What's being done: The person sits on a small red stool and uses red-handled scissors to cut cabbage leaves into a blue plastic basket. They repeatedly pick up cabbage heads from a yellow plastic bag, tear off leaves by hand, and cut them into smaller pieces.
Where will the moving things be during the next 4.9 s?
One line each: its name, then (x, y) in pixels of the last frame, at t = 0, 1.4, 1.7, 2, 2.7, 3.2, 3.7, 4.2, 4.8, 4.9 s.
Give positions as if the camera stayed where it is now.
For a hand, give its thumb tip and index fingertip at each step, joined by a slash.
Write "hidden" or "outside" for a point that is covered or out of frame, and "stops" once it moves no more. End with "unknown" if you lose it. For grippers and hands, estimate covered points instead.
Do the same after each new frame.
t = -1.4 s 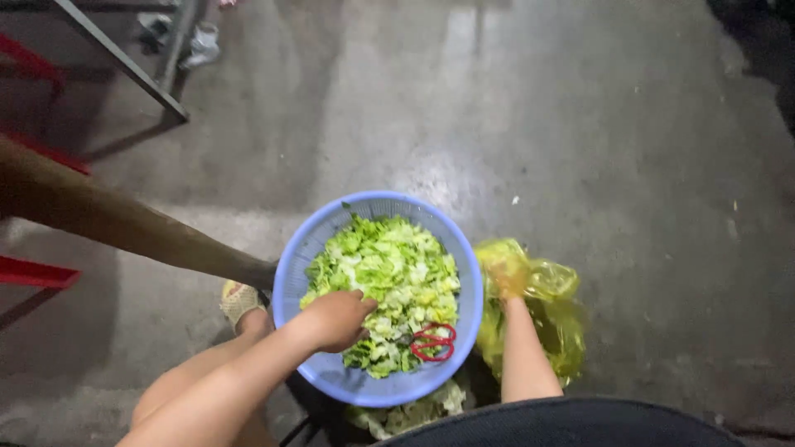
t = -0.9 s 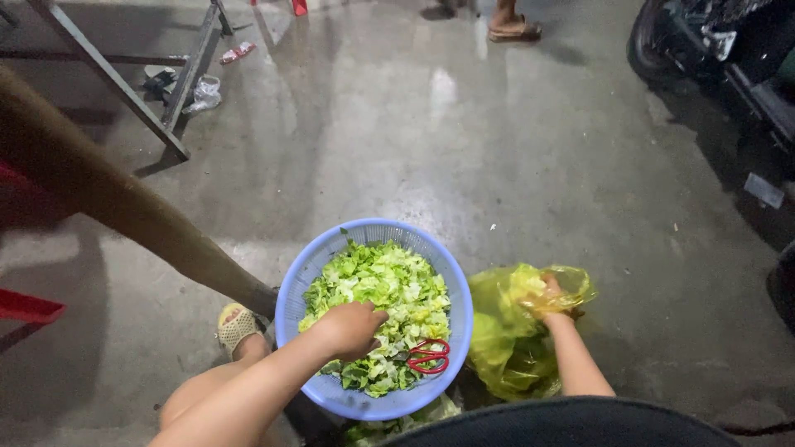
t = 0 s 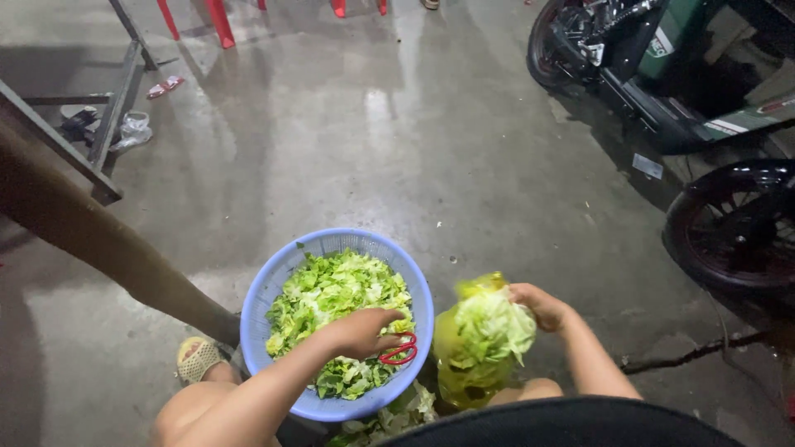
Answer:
pale green cabbage head: (494, 325) (377, 287) (383, 299) (387, 311) (390, 295) (384, 299) (387, 306) (403, 282) (385, 270) (386, 270)
yellow plastic bag: (475, 350) (470, 323) (468, 334) (466, 321) stops
bunch of torn cabbage leaves: hidden hidden hidden hidden hidden hidden hidden (396, 332) (372, 306) (373, 306)
left hand: (400, 340)/(401, 317) (365, 272)/(381, 273) (357, 303)/(381, 268) (358, 311)/(393, 268) (397, 328)/(374, 277) (376, 330)/(367, 301) (371, 328)/(370, 309) (410, 350)/(400, 319) (372, 317)/(385, 291) (376, 308)/(385, 293)
right hand: (505, 300)/(488, 297) (439, 284)/(438, 271) (422, 303)/(435, 281) (407, 356)/(404, 270) (406, 315)/(411, 276) (391, 310)/(400, 274) (390, 293)/(390, 294) (425, 268)/(425, 274) (397, 274)/(406, 261) (399, 272)/(404, 269)

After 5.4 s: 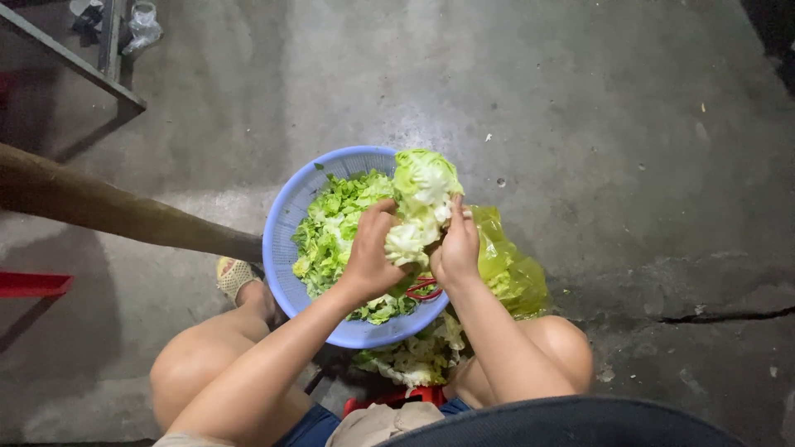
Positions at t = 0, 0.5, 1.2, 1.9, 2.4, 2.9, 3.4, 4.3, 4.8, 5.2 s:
red-handled scissors: (421, 291) (421, 291) (421, 291) (421, 291) (421, 291) (421, 291) (421, 291) (413, 297) (404, 289) (381, 302)
pale green cabbage head: (426, 186) (406, 207) (396, 206) (398, 207) (425, 225) (421, 211) stops
bunch of torn cabbage leaves: (406, 245) (403, 266) (389, 263) (393, 292) (360, 255) (373, 242) (392, 219) (327, 228) (293, 218) (323, 238)
left hand: (417, 259)/(398, 231) (424, 281)/(411, 259) (382, 256)/(400, 235) (407, 307)/(412, 278) (362, 269)/(367, 238) (371, 248)/(371, 205) (406, 256)/(364, 186) (344, 251)/(338, 215) (309, 240)/(305, 211) (336, 253)/(335, 230)
right hand: (458, 196)/(441, 201) (439, 206)/(429, 214) (409, 222)/(412, 216) (416, 198)/(400, 218) (419, 216)/(433, 209) (398, 229)/(387, 221) (366, 289)/(370, 257) (426, 291)/(428, 292) (401, 333)/(409, 315) (371, 353)/(370, 286)

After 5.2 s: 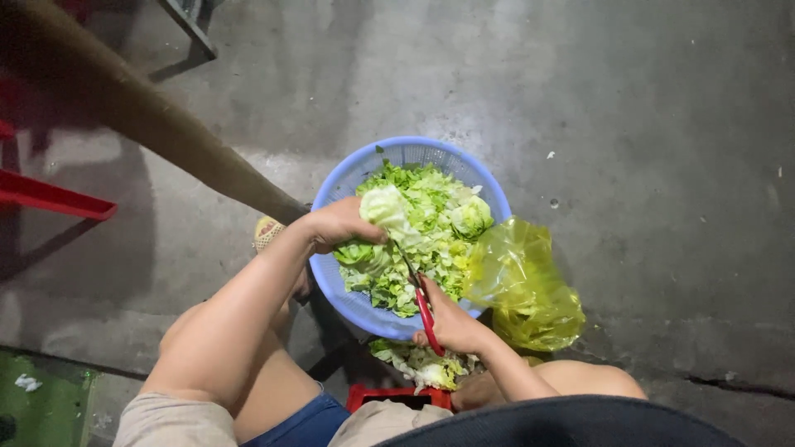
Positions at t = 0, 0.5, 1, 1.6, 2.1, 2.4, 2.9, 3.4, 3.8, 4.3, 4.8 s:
red-handled scissors: (420, 296) (425, 294) (423, 299) (430, 287) (461, 239) (485, 229) (493, 223) (406, 290) (418, 261) (417, 277) (424, 267)
bunch of torn cabbage leaves: (378, 221) (386, 239) (376, 229) (378, 248) (432, 249) (440, 241) (444, 232) (384, 172) (405, 186) (388, 193) (398, 220)
left hand: (388, 239)/(389, 216) (404, 255)/(400, 241) (387, 246)/(381, 228) (390, 268)/(390, 247) (438, 289)/(442, 205) (455, 267)/(441, 209) (441, 212)/(436, 206) (377, 161)/(368, 158) (404, 187)/(401, 180) (387, 187)/(380, 187) (406, 206)/(399, 204)
right hand: (406, 345)/(409, 278) (407, 304)/(418, 316) (410, 314)/(419, 319) (415, 308)/(423, 314) (423, 256)/(437, 239) (443, 237)/(459, 235) (477, 228)/(466, 229) (383, 331)/(388, 284) (429, 262)/(388, 273) (410, 275)/(404, 311) (414, 270)/(394, 277)

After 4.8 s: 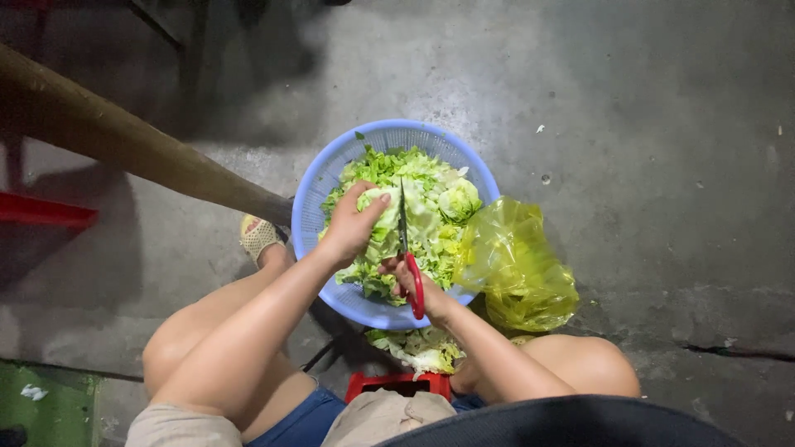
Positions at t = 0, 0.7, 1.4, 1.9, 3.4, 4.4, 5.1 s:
red-handled scissors: (407, 255) (379, 290) (394, 265) (397, 266) (382, 287) (381, 281) (396, 264)
bunch of torn cabbage leaves: (379, 207) (346, 169) (376, 184) (372, 181) (349, 173) (353, 175) (367, 186)
left hand: (385, 193)/(379, 191) (337, 158)/(336, 157) (370, 185)/(375, 178) (363, 180)/(369, 181) (344, 167)/(336, 165) (350, 169)/(345, 171) (366, 184)/(370, 185)
right hand: (397, 258)/(380, 266) (374, 312)/(359, 301) (391, 265)/(374, 296) (389, 267)/(385, 305) (371, 306)/(357, 295) (368, 302)/(357, 288) (389, 266)/(376, 295)

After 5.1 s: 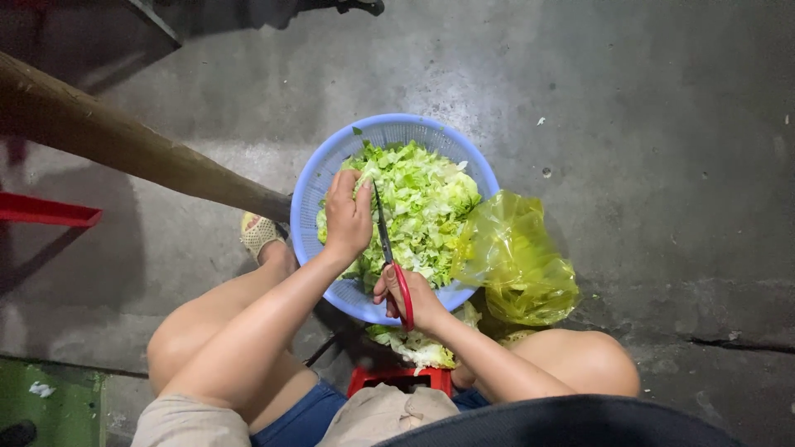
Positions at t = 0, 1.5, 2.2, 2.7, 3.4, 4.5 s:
red-handled scissors: (391, 262) (420, 249) (404, 265) (406, 292) (423, 292) (423, 292)
pale green cabbage head: (458, 191) (458, 191) (458, 191) (458, 191) (445, 172) (430, 223)
left hand: (362, 181)/(366, 183) (358, 190)/(355, 177) (379, 198)/(373, 195) (385, 184)/(370, 172) (372, 317)/(391, 287) (433, 221)/(422, 162)
right hand: (387, 264)/(375, 293) (416, 251)/(404, 284) (397, 267)/(387, 297) (404, 305)/(427, 309) (459, 164)/(456, 157) (471, 200)/(497, 180)

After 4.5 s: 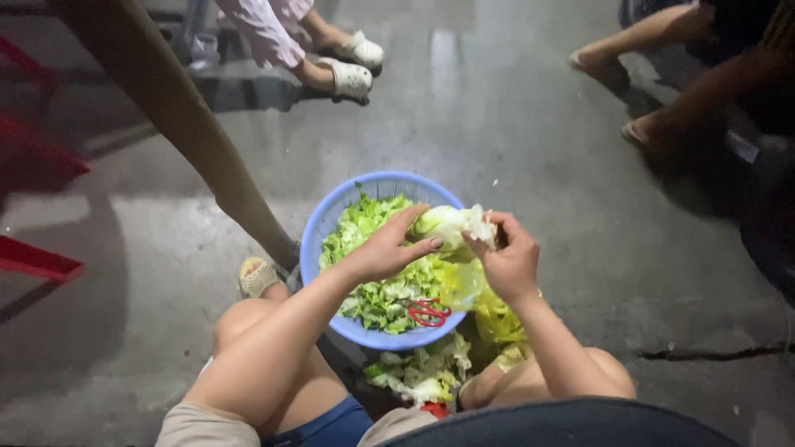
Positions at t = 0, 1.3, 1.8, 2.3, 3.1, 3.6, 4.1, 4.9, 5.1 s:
pale green cabbage head: (455, 228) (462, 265) (459, 254) (471, 284) (452, 276) (447, 260) (461, 268) (444, 254) (446, 253)
left hand: (447, 241)/(431, 206) (430, 268)/(437, 246) (427, 278)/(433, 256) (440, 306)/(446, 295) (438, 290)/(446, 273) (448, 287)/(444, 246) (450, 276)/(453, 274) (438, 299)/(417, 269) (443, 294)/(420, 270)
right hand: (466, 237)/(485, 222) (465, 248)/(461, 249) (445, 255)/(458, 239) (457, 253)/(460, 264) (456, 238)/(438, 262) (439, 245)/(438, 246) (452, 241)/(432, 244) (430, 250)/(431, 240) (435, 246)/(436, 241)

